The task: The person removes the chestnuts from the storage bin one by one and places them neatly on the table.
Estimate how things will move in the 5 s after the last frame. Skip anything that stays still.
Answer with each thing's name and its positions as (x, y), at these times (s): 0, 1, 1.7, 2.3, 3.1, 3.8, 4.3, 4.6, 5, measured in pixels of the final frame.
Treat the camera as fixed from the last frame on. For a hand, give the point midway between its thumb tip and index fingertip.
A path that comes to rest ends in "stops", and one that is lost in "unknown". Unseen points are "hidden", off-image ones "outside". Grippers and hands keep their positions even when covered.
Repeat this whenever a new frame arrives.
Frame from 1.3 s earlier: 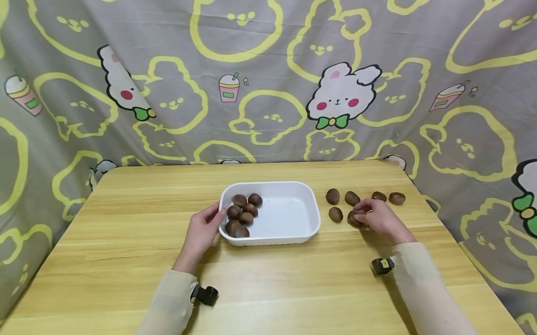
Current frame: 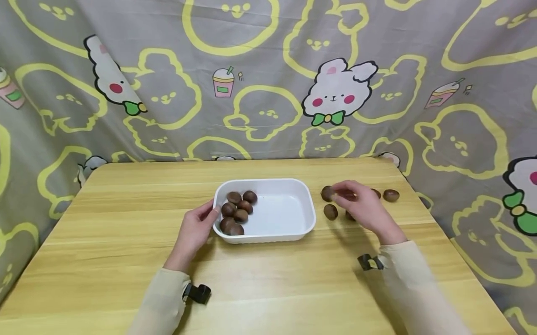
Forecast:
brown chestnut: (236, 231) (236, 231) (236, 230) (236, 230) (246, 223) (306, 183) (358, 186) (368, 200) (370, 207)
right hand: (334, 193) (238, 226) (236, 232) (235, 232) (243, 223) (308, 180) (360, 183) (371, 197) (373, 203)

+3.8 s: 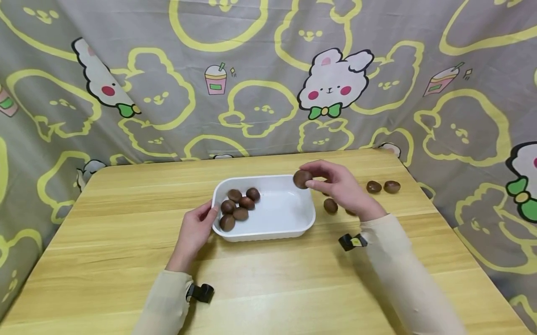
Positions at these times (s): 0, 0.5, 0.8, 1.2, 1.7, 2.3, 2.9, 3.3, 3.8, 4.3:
brown chestnut: (302, 179) (355, 180) (367, 193) (369, 201) (369, 201) (373, 200) (378, 198) stops
right hand: (304, 176) (358, 177) (371, 190) (373, 196) (373, 196) (359, 181) (273, 200) (245, 210) (236, 218) (237, 220)

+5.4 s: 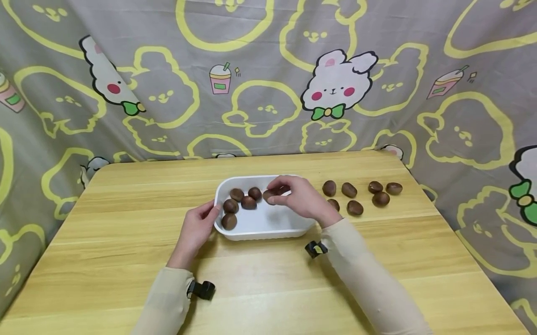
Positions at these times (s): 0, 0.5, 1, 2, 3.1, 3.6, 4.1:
brown chestnut: (270, 196) (318, 179) (388, 181) (397, 202) stops
right hand: (268, 196) (318, 177) (390, 177) (399, 200) (398, 183) (344, 167) (285, 182)

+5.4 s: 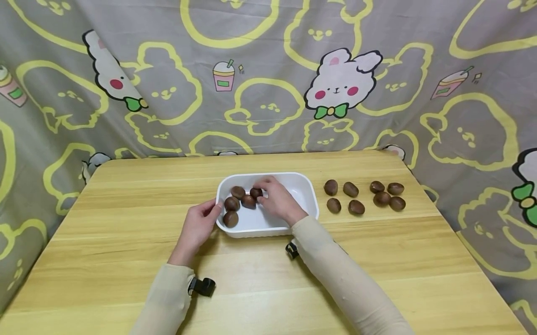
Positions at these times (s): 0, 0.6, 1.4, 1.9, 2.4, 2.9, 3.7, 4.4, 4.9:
dark brown chestnut: (256, 193) (259, 199) (282, 187) (323, 184) (374, 197) (405, 216) stops
right hand: (255, 193) (256, 197) (281, 185) (325, 181) (377, 193) (407, 211) (408, 214) (376, 179) (291, 185)

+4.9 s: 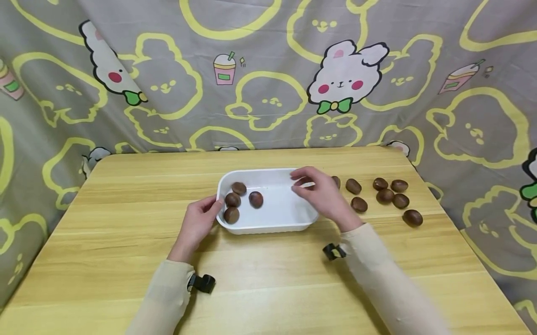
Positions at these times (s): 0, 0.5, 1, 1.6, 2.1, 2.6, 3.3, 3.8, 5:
reddish-brown chestnut: (256, 199) (256, 199) (255, 199) (255, 200) (255, 198) (269, 191) (331, 180) (371, 202) (391, 224)
right hand: (293, 182) (256, 191) (250, 195) (253, 200) (253, 202) (264, 191) (327, 179) (369, 198) (391, 222)

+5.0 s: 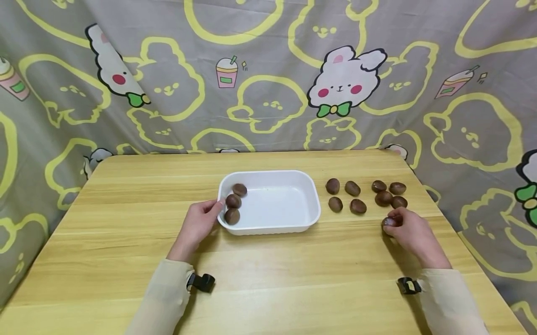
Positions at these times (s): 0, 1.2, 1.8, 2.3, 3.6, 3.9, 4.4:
brown chestnut: (232, 216) (232, 216) (232, 216) (232, 216) (236, 218) (245, 210) (267, 199)
right hand: (389, 223) (302, 188) (233, 207) (229, 212) (231, 220) (239, 212) (263, 200)

